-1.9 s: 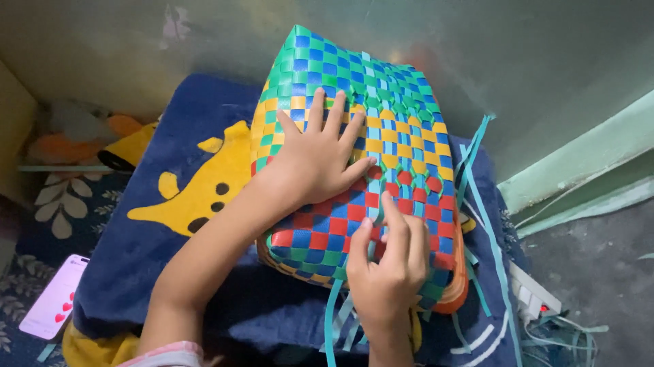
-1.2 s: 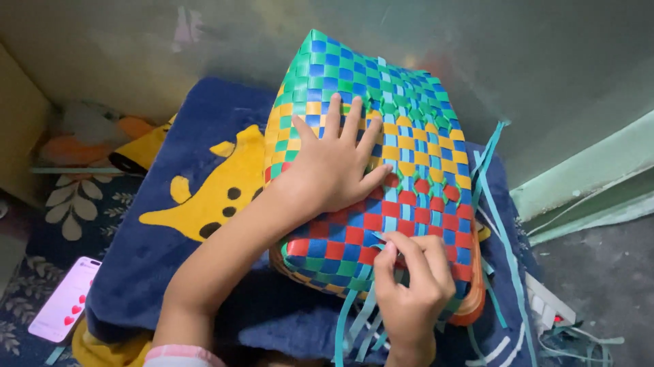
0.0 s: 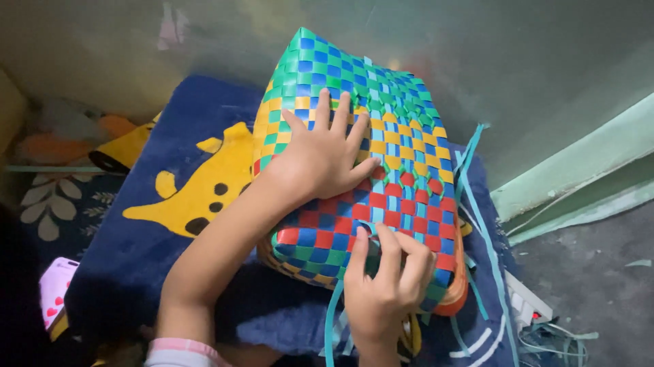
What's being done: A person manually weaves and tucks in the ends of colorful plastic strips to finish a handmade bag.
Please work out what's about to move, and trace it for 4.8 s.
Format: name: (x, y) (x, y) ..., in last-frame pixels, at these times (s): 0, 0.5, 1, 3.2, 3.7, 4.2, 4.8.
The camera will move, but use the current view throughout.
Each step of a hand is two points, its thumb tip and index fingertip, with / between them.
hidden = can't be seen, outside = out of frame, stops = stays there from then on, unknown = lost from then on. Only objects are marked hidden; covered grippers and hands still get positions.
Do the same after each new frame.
left hand: (375, 159)/(363, 111) (375, 159)/(363, 112) (372, 162)/(361, 116) (368, 156)/(359, 114) (368, 159)/(359, 116) (365, 196)/(363, 173) (378, 207)/(370, 170)
right hand: (365, 235)/(379, 225) (372, 219)/(371, 221) (362, 232)/(355, 248) unknown

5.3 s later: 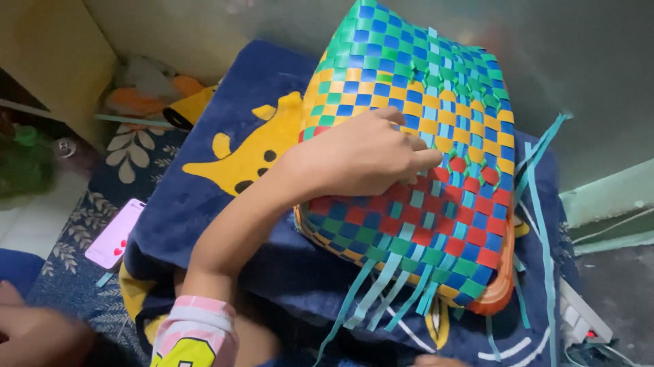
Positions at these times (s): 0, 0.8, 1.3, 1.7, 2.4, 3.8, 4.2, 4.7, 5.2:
multicolored woven plastic bag: (407, 158) (407, 166) (381, 155) (382, 157) (401, 157) (413, 154) stops
long turquoise plastic strip: (383, 243) (383, 243) (383, 243) (389, 241) (398, 238) (391, 224) (388, 221) (392, 219) (392, 216)
left hand: (406, 172)/(414, 163) (426, 171)/(429, 161) (437, 173)/(446, 172) (434, 169)/(430, 160) (433, 174)/(430, 156) (423, 157)/(433, 145) stops

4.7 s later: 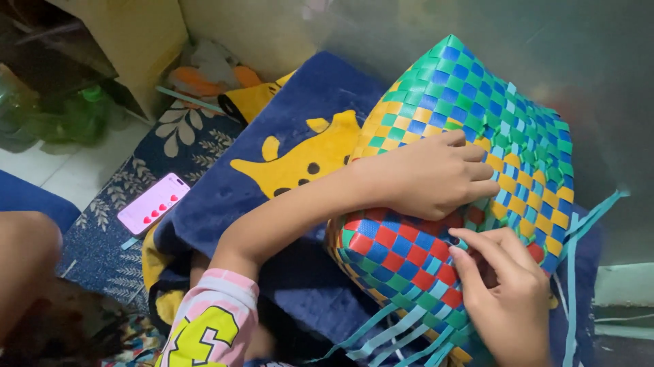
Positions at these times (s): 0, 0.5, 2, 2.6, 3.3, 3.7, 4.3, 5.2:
multicolored woven plastic bag: (453, 196) (453, 194) (449, 186) (451, 185) (445, 201) (447, 202) (457, 213) (454, 211)
long turquoise plastic strip: (433, 267) (434, 266) (429, 253) (430, 255) (434, 259) (441, 259) (454, 274) (454, 275)
left hand: (467, 205)/(479, 188) (466, 202)/(474, 188) (462, 198)/(469, 189) (464, 200)/(471, 189) (459, 206)/(464, 191) (454, 203)/(463, 187) (458, 205)/(465, 191) (452, 213)/(447, 198)
right hand: (456, 254)/(456, 234) (458, 249)/(460, 230) (462, 244)/(458, 233) (462, 248)/(455, 236) (458, 240)/(455, 228) (460, 252)/(453, 229) (465, 241)/(458, 233) (483, 223)/(477, 214)

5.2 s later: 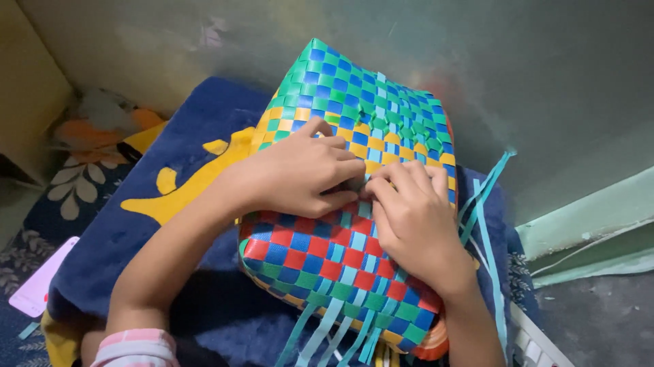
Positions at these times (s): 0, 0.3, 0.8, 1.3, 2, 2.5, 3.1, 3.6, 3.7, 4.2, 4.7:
multicolored woven plastic bag: (350, 196) (350, 199) (351, 197) (351, 200) (352, 195) (351, 194) (351, 195) (351, 195) (350, 195) (347, 186) (345, 181)
long turquoise plastic strip: (336, 253) (336, 255) (335, 254) (335, 255) (341, 229) stops
left hand: (350, 198)/(343, 185) (357, 192)/(341, 184) (361, 195)/(354, 181) (357, 188)/(364, 182) (361, 175)/(368, 150) (342, 191)/(368, 146) (343, 193)/(349, 165) (339, 193)/(347, 172) (339, 193)/(347, 171) (335, 168)/(335, 154) (312, 167)/(315, 152)
right hand: (376, 200)/(369, 193) (375, 194)/(368, 186) (375, 195)/(369, 184) (375, 193)/(396, 151) (364, 201)/(375, 163) (361, 205)/(375, 170) (349, 216)/(360, 176) (359, 214)/(369, 165) (359, 211)/(362, 169) (360, 205)/(352, 190) (370, 206)/(356, 191)

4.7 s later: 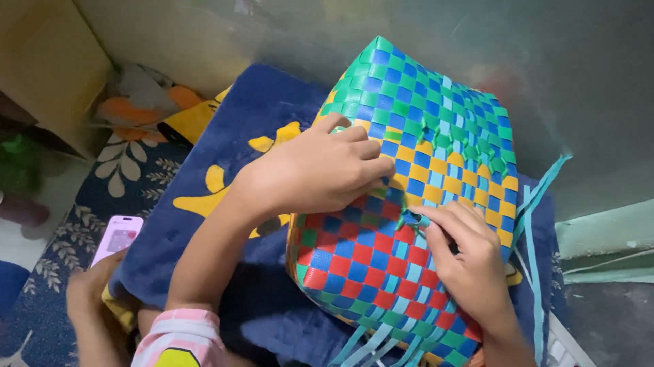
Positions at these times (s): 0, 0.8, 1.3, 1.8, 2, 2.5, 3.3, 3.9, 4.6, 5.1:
multicolored woven plastic bag: (405, 202) (402, 207) (403, 215) (403, 216) (403, 212) (403, 208) (404, 214) (407, 215) (404, 211) (397, 208)
long turquoise plastic strip: (401, 250) (396, 245) (394, 249) (390, 251) (391, 251) (392, 250) (395, 251) (393, 252) (382, 252) (382, 252)
left hand: (370, 184)/(374, 169) (379, 182)/(389, 174) (406, 207)/(401, 201) (400, 205)/(401, 197) (397, 206)/(399, 199) (387, 200)/(393, 190) (388, 204)/(393, 191) (390, 204)/(395, 190) (392, 235)/(415, 219) unknown
right hand: (429, 229)/(415, 212) (417, 222)/(414, 215) (423, 224)/(421, 217) (420, 219)/(416, 221) (420, 216)/(416, 223) (430, 224)/(416, 220) (430, 226)/(415, 221) (432, 244)/(412, 226) (397, 192)/(411, 140) (402, 198)/(405, 153)

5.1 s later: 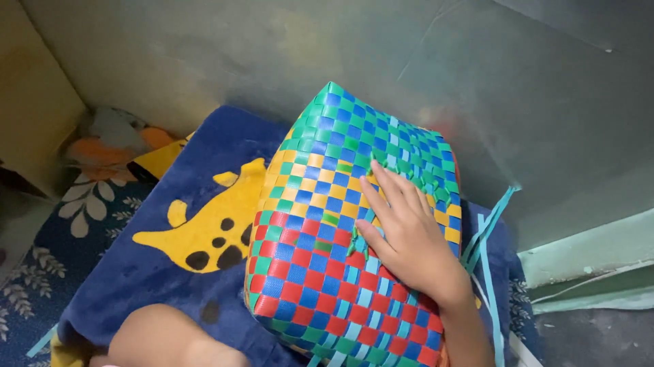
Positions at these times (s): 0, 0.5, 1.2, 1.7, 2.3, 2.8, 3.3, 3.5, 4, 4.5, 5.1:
multicolored woven plastic bag: (356, 232) (357, 236) (361, 236) (362, 237) (362, 237) (368, 267) (369, 272) (376, 265) (373, 255) (371, 261) (369, 277)
navy blanket with yellow cartoon print: (233, 280) (233, 280) (233, 280) (233, 280) (233, 280) (233, 280) (262, 280) (272, 307) (270, 345) (253, 344) (275, 298)
right hand: (359, 223)/(362, 180) (362, 226)/(363, 181) (375, 224)/(376, 217) (384, 219)/(381, 218) (396, 219)/(397, 219) (394, 211)/(400, 221) (401, 195)/(405, 201) (407, 191)/(410, 199) (398, 181)/(401, 185) (403, 190)/(403, 194) (405, 209)/(406, 212)

